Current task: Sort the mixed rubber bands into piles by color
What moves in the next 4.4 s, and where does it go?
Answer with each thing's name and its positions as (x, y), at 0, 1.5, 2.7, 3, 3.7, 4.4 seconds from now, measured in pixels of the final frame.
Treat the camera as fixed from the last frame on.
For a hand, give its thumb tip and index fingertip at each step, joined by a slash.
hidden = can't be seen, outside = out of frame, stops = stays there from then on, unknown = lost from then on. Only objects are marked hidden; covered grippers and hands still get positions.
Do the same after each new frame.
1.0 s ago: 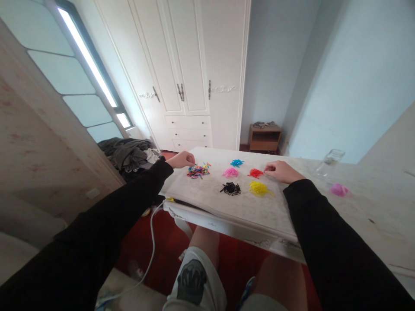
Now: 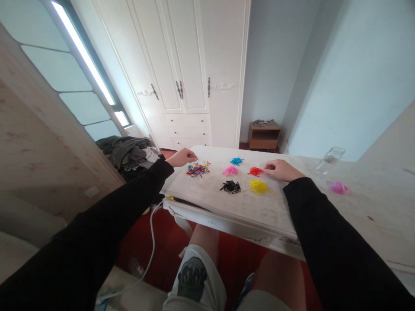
blue rubber band: hidden (227, 160) (255, 160) (253, 160) (253, 160) (248, 158)
left hand: (197, 160)/(195, 161) (230, 162)/(228, 163) (247, 154)/(249, 150) (250, 159)/(251, 159) (251, 160)/(249, 161) (249, 156)/(245, 157)
right hand: (265, 172)/(267, 174) (263, 169)/(265, 172) (255, 161)/(257, 165) (255, 163)/(255, 165) (255, 160)/(258, 164) (260, 156)/(263, 160)

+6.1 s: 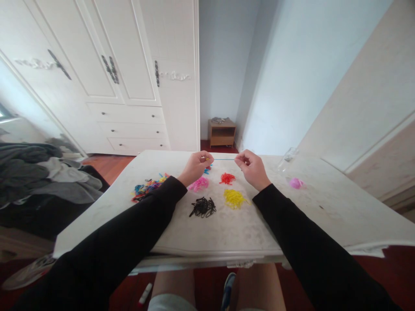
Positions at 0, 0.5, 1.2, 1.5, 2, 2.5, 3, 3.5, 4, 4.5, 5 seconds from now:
blue rubber band: (224, 159) (205, 165) hidden hidden hidden hidden hidden hidden hidden hidden hidden
yellow rubber band: hidden hidden hidden hidden (224, 172) (224, 169) (226, 162) (224, 166) (226, 165) (228, 157) (226, 159)
left hand: (216, 161)/(211, 163) (202, 163)/(203, 165) (204, 162)/(207, 164) (222, 172)/(216, 171) (225, 175)/(221, 172) (219, 170)/(219, 173) (217, 163)/(217, 166) (220, 166)/(220, 169) (218, 165)/(218, 169) (215, 160)/(216, 163) (215, 160)/(214, 163)
right hand: (234, 160)/(237, 163) (237, 160)/(238, 162) (236, 163)/(237, 164) (229, 169)/(229, 167) (227, 171)/(228, 173) (229, 168)/(231, 171) (235, 162)/(237, 164) (226, 168)/(229, 167) (234, 163)/(236, 166) (240, 158)/(241, 162) (237, 160)/(238, 162)

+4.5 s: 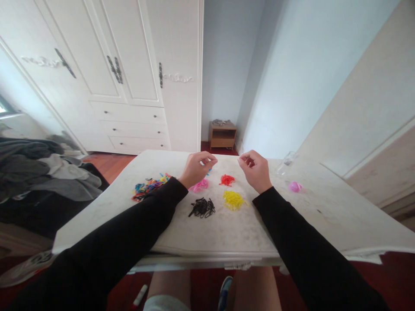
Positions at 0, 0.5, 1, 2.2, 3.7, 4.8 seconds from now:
yellow rubber band: (228, 159) (226, 161) (228, 164) (229, 181) (227, 196) hidden
left hand: (216, 161)/(216, 164) (215, 161)/(214, 164) (222, 166)/(224, 160) (220, 167)/(223, 164) (217, 168)/(222, 165) (214, 169)/(219, 167)
right hand: (240, 160)/(241, 164) (237, 161)/(239, 164) (232, 165)/(234, 167) (231, 178)/(233, 179) (230, 195)/(226, 195) (228, 193)/(226, 192)

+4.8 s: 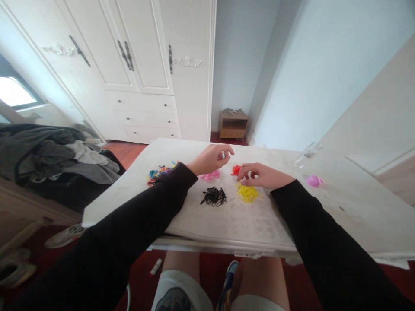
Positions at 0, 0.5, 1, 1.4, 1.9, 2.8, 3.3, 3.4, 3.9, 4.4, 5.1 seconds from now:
blue rubber band: hidden hidden hidden (182, 163) (186, 166) (212, 161) (233, 168) stops
left hand: (226, 158)/(232, 156) (182, 160)/(179, 158) (171, 161)/(176, 158) (181, 159)/(188, 154) (182, 167)/(184, 165) (210, 161)/(207, 161) (226, 170)/(227, 172) (226, 170)/(227, 173) (229, 167)/(228, 169) (229, 169)/(230, 169) (230, 171)/(230, 170)
right hand: (240, 183)/(238, 183) (240, 178)/(239, 178) (240, 178)/(240, 179) (240, 178)/(241, 179) (240, 179)/(241, 179) (239, 173)/(241, 176) (234, 171)/(236, 171) (234, 171)/(236, 172) (236, 169)/(237, 171) stops

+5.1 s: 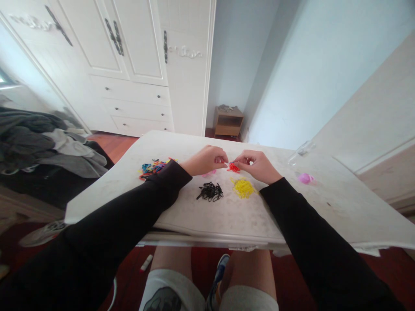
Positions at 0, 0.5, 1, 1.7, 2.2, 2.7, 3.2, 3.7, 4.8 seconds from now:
blue rubber band: (230, 163) (232, 162) (235, 153) (212, 150) hidden hidden hidden hidden hidden
pale rubber band: hidden hidden hidden hidden hidden hidden hidden (232, 158) (244, 147)
left hand: (226, 166)/(226, 166) (226, 163)/(226, 166) (219, 157)/(220, 160) (207, 149)/(208, 153) (207, 148)/(208, 151) (230, 162)/(230, 158) (231, 166)/(232, 158) (231, 159)/(227, 161) (223, 153)/(220, 156)
right hand: (234, 163)/(234, 165) (234, 162)/(235, 165) (248, 149)/(250, 153) (242, 156)/(243, 160) (242, 156)/(242, 159) (231, 164)/(229, 162) (233, 163)/(232, 164) (235, 161)/(235, 161) (248, 149)/(249, 151)

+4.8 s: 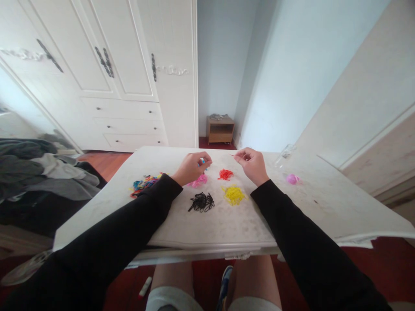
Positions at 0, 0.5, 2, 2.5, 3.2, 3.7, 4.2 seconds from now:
pale rubber band: (231, 155) (229, 167) hidden hidden hidden hidden hidden
left hand: (212, 163)/(209, 166) (211, 163)/(209, 166) (150, 178)/(147, 176) (152, 177)/(147, 178) (147, 176)/(145, 177) (146, 179)/(145, 179) (149, 175)/(149, 174)
right hand: (235, 157)/(236, 158) (232, 169)/(233, 170) (234, 169)/(234, 173) stops

